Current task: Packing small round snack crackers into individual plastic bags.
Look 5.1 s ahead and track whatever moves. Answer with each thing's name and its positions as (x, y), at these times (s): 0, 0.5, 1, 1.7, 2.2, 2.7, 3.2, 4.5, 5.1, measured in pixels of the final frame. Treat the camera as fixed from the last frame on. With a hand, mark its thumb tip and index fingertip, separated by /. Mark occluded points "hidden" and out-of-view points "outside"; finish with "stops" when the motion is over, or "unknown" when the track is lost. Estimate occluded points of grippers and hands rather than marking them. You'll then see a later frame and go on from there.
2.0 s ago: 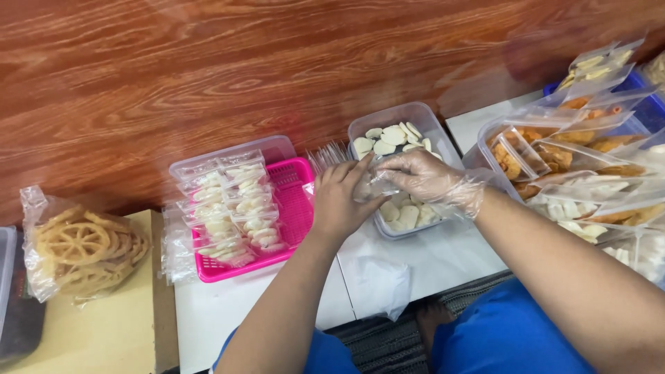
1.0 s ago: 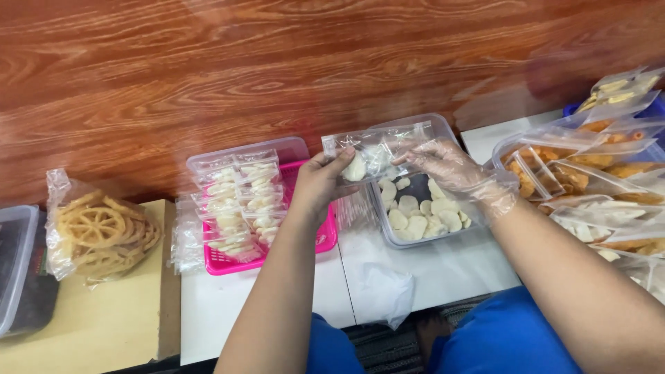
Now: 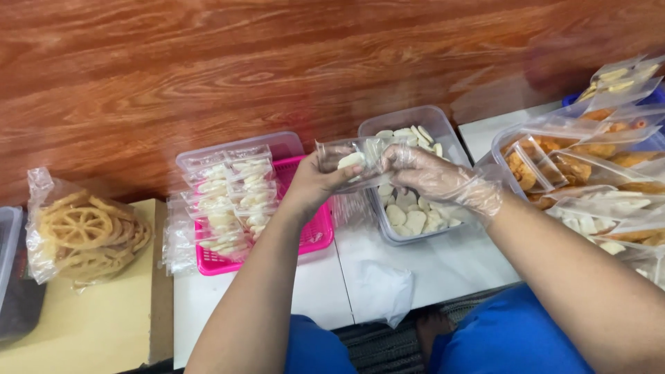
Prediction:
small clear plastic bag: (362, 162) (366, 160) (368, 162) (370, 158) (367, 165) (374, 170) (372, 165) (373, 152) (362, 150)
round white cracker: (351, 163) (357, 171) (355, 172) (359, 174) (356, 180) (366, 184) (357, 184) (349, 166) (336, 166)
left hand: (361, 169)/(351, 151) (360, 166)/(351, 157) (361, 166)/(351, 160) (361, 166)/(362, 163) (367, 172)/(361, 163) (366, 178)/(365, 166) (363, 172)/(360, 164) (370, 155)/(364, 158) (351, 157)/(345, 156)
right hand: (393, 179)/(382, 171) (381, 182)/(365, 155) (383, 186)/(374, 169) (373, 169)/(373, 158) (370, 185)/(369, 168) (383, 173)/(377, 169) (367, 181)/(366, 169) (380, 166)/(373, 154) (386, 148)/(384, 156)

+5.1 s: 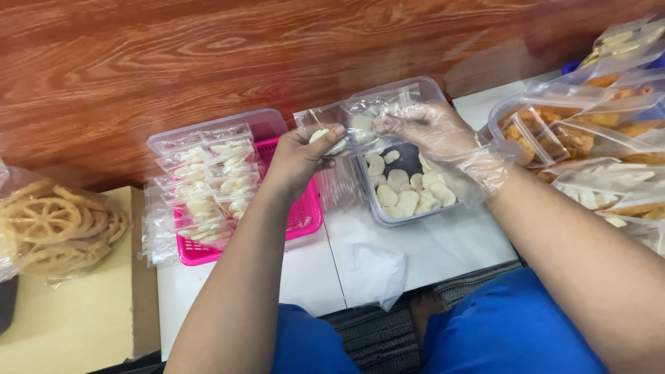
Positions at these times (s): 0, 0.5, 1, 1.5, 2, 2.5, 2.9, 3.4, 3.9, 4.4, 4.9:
small clear plastic bag: (355, 123) (341, 106) (343, 111) (353, 122) (375, 127) (385, 123) (386, 128) (369, 120) (363, 124) (369, 119) (374, 130)
round white cracker: (327, 141) (317, 136) (318, 139) (327, 147) (345, 150) (354, 147) (356, 151) (348, 152) (340, 153) (347, 141) (350, 155)
round white cracker: hidden (397, 179) (401, 157) (419, 120) (416, 129) (389, 138) (390, 142) (372, 139) (365, 145) (367, 133) (373, 145)
left hand: (343, 130)/(337, 130) (326, 117)/(323, 119) (330, 120)/(326, 122) (342, 129)/(337, 132) (361, 134)/(355, 136) (368, 133)/(364, 133) (376, 140)/(369, 139) (352, 125)/(352, 136) (333, 121)/(341, 137) (335, 112)/(344, 128) (368, 136)/(361, 132)
right hand: (383, 119)/(380, 128) (401, 187)/(386, 165) (400, 160)/(397, 149) (428, 117)/(426, 98) (443, 130)/(441, 110) (422, 145)/(423, 118) (395, 150)/(409, 129) (376, 144)/(387, 120) (381, 159)/(382, 128) (386, 148)/(391, 127) (390, 151)/(386, 129)

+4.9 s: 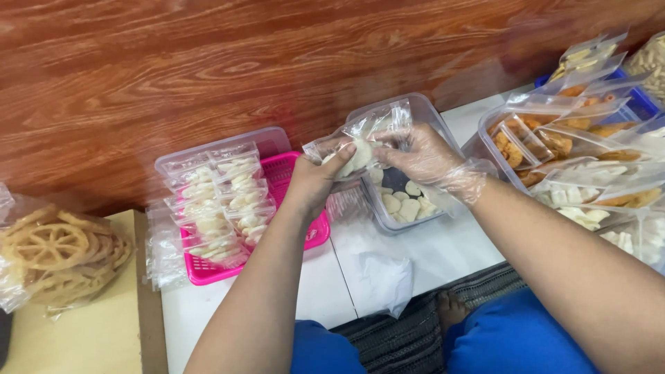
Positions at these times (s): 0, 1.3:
small clear plastic bag: (359, 140) (334, 128)
round white cracker: (338, 164) (313, 154)
round white cracker: (359, 154) (332, 148)
left hand: (353, 146)/(347, 143) (330, 141)/(319, 145)
right hand: (375, 159)/(370, 139) (382, 147)/(381, 125)

